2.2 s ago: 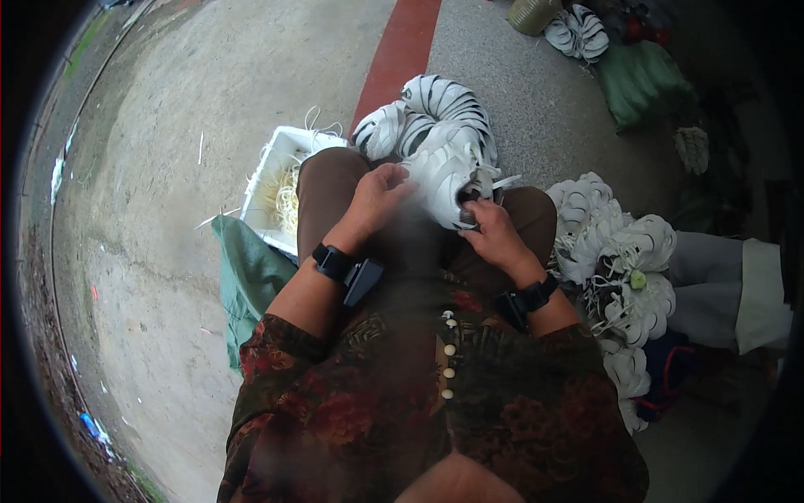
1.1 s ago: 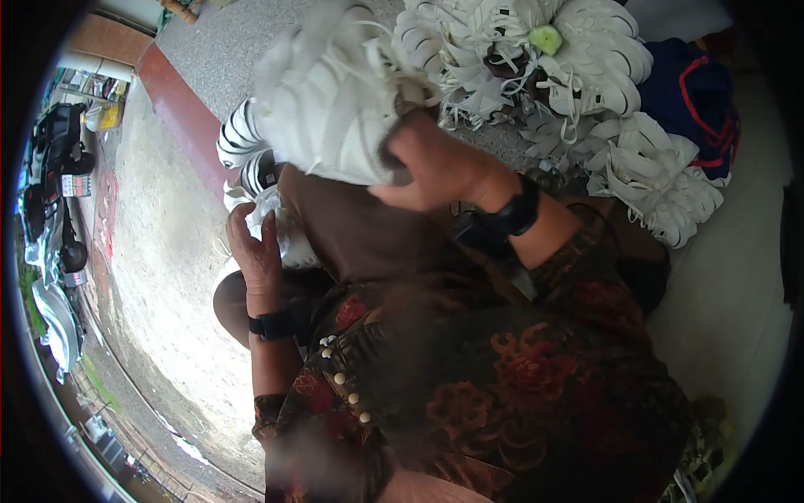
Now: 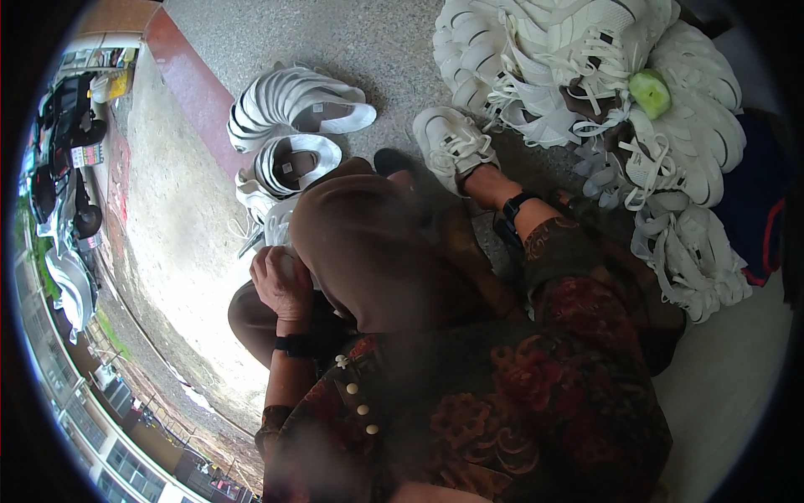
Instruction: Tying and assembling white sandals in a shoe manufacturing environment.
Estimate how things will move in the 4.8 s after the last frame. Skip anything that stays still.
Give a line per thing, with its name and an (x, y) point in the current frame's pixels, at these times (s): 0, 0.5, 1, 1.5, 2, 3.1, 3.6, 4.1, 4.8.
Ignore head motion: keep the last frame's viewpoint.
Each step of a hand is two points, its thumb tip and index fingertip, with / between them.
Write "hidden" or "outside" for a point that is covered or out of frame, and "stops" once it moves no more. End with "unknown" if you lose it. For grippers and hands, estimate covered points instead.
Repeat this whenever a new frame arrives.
stack of laced white shoe uppers: (452, 146) (489, 161) (505, 161) (501, 159) (508, 147) stops
stack of unlaced white shoe uppers: (295, 163) (295, 163) (295, 163) (295, 163) (295, 163) (300, 160) (302, 159) (221, 161) (266, 313)
left hand: (296, 259)/(282, 250) (298, 256)/(282, 250) (298, 257)/(283, 250) (297, 257)/(282, 246) (257, 220)/(256, 216) (279, 174)/(255, 174) (276, 187)/(263, 189) (193, 204)/(174, 201) (264, 357)/(233, 338)
right hand: (477, 194)/(471, 191) (496, 214)/(494, 203) (484, 191)/(494, 184) (484, 195)/(494, 195) (420, 150)/(423, 146) (547, 219)/(546, 218) (498, 207)/(499, 206) (288, 186)/(276, 179) (251, 351)/(231, 323)

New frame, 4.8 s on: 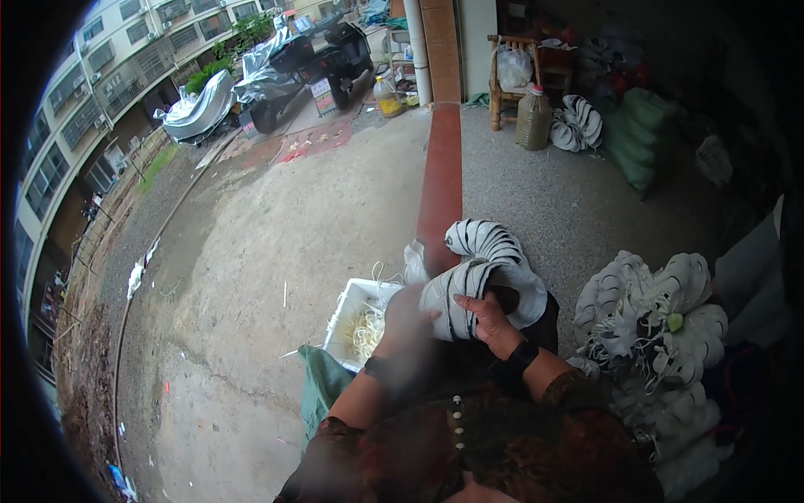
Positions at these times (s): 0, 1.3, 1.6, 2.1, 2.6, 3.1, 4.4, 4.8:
left hand: (436, 314)/(425, 288) (489, 344)/(495, 331) (472, 314)/(464, 285) (466, 334)/(460, 307) (466, 283)/(457, 272) (471, 267)/(469, 266) (420, 265)/(418, 265) (360, 358)/(359, 358)
right hand: (457, 298)/(457, 279) (481, 307)/(492, 293) (489, 316)/(494, 301) (495, 324)/(491, 308) (481, 290)/(487, 278) (476, 275)/(482, 269) (470, 297)/(483, 268) (509, 307)/(513, 284)

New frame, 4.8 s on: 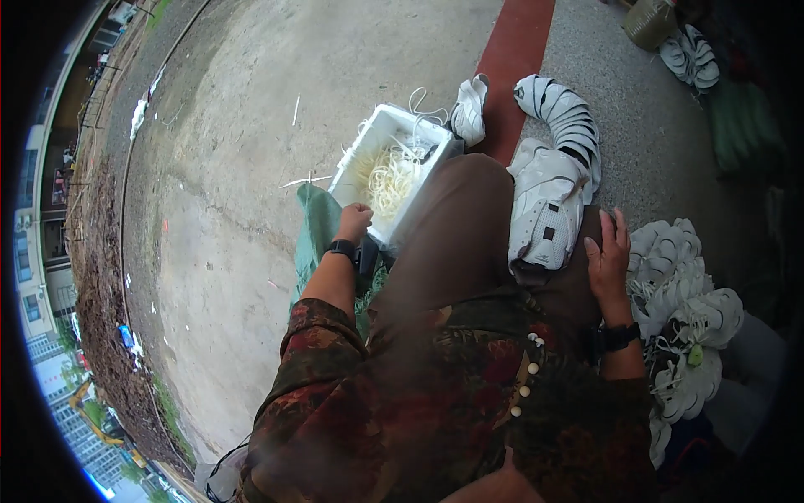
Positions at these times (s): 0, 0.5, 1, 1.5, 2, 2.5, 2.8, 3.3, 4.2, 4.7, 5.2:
bunch of white shoelaces: (361, 141) (361, 141) (361, 141) (346, 150) (345, 161) (343, 152) (341, 162) (334, 181) (328, 202) (332, 171) (329, 179)
left hand: (372, 212)/(370, 211) (375, 205)/(363, 196) (359, 184)/(353, 181) (361, 180)/(360, 188) (354, 188)/(357, 191) (356, 176)/(358, 179) (359, 187)/(361, 191) (348, 200)/(355, 200) (317, 211)/(329, 210) (340, 183)/(338, 186) (342, 191)/(342, 190)
right hand: (586, 239)/(602, 212) (611, 248)/(622, 226) (617, 245)/(625, 224) stops

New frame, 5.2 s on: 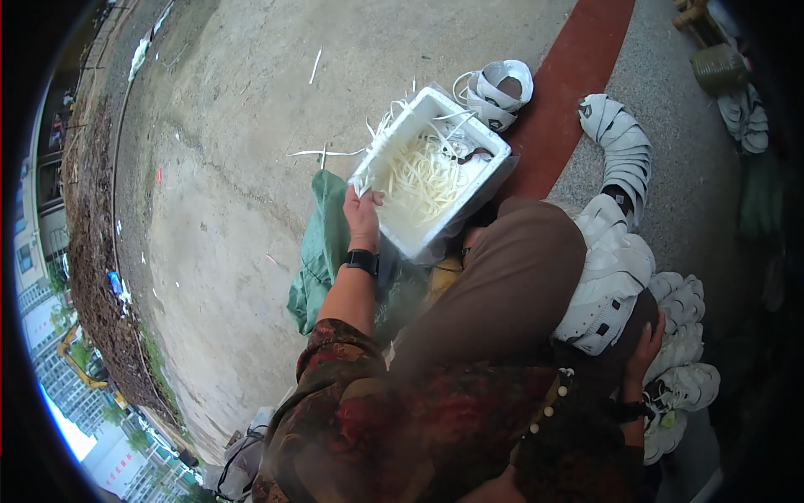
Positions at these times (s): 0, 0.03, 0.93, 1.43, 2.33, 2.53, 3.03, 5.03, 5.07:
bunch of white shoelaces: (362, 185) (366, 183) (608, 358) (541, 332) (540, 406) (569, 404) stops
single white shoelace: hidden hidden hidden hidden (452, 381) (538, 356) (604, 384) (548, 305) (547, 305)
left hand: (370, 187)/(371, 186) (376, 193)/(377, 191) (590, 415)/(607, 387) (431, 319)/(423, 317) (339, 315)/(357, 297) (306, 240)/(314, 230) (604, 393)/(607, 374) (591, 273)/(590, 268) (592, 275)/(590, 270)
right hand: (650, 327)/(659, 310) (650, 326)/(658, 310) (639, 381)/(646, 365) (601, 394)/(608, 383) (570, 409)/(565, 398) (624, 421)/(622, 418) (603, 394)/(602, 390) (604, 278)/(610, 274) (604, 278)/(610, 274)

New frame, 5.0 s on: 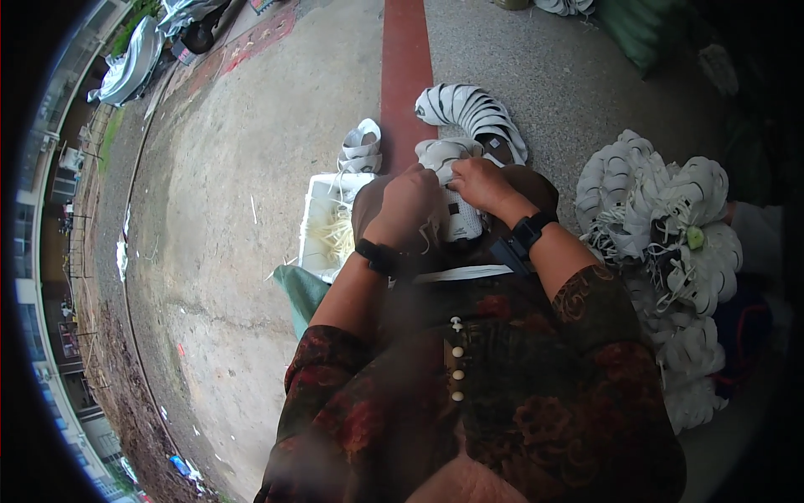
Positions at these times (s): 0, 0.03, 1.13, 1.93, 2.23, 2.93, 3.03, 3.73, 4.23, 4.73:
single white shoelace: (427, 234) (426, 234) (456, 185) (446, 184) (447, 184) (466, 182) (463, 184) (411, 199) (457, 186) (448, 187)
left hand: (433, 188)/(430, 186) (433, 189)/(431, 187) (448, 192)/(442, 192) (441, 193)/(436, 188) (442, 191)/(439, 190) (436, 199)/(434, 193) (434, 200)/(433, 195) (364, 214)/(366, 215) (268, 242)/(269, 244) (226, 291)/(227, 293)
right hand: (451, 184)/(457, 179) (451, 184)/(457, 179) (467, 187)/(463, 179) (458, 180)/(455, 179) (459, 182)/(456, 183) (498, 173)/(498, 170) (489, 180)/(484, 170) (480, 176)/(478, 176) (724, 158)/(725, 159) (632, 154)/(637, 165)

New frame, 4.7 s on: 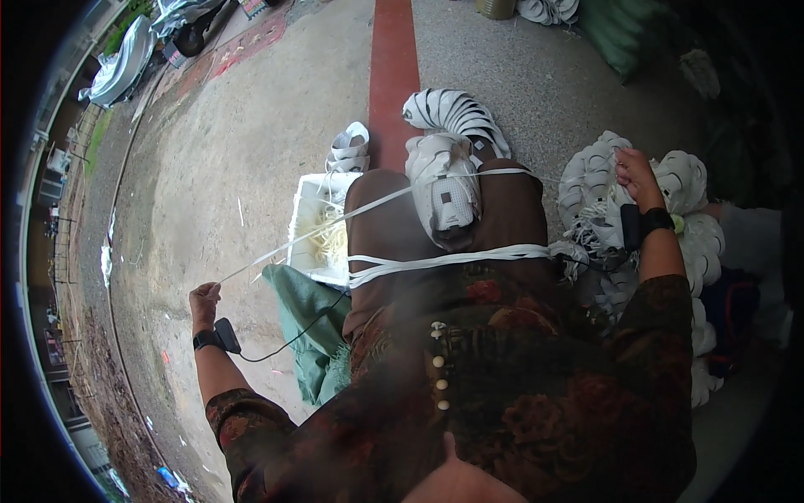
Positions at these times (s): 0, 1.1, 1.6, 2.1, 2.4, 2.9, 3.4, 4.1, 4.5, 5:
stack of unlaced white shoe uppers: (443, 187) (448, 178) (448, 178) (447, 180) (446, 179) (445, 175) (442, 171) (439, 178) (444, 179) (446, 179)
single white shoelace: (442, 177) (405, 179) (407, 180) (373, 193) (372, 191) (389, 187) (422, 178) (406, 187) (367, 189) (365, 188)
left hand: (219, 283)/(220, 284) (450, 200)/(455, 179) (448, 198)/(453, 175) (440, 193)/(435, 183) (438, 194)/(432, 189) (455, 191)/(453, 189) (465, 211)/(458, 209) (406, 194)/(410, 198) (433, 172)/(432, 171) (434, 178)/(429, 174)
right hand: (617, 149)/(622, 160) (463, 169)/(470, 171) (462, 166)/(471, 165) (456, 167)/(462, 165) (461, 179)/(464, 174) (469, 176)/(465, 176) (469, 177)/(470, 176) (447, 187)/(450, 187) (448, 176)/(445, 170) (448, 174)/(445, 173)

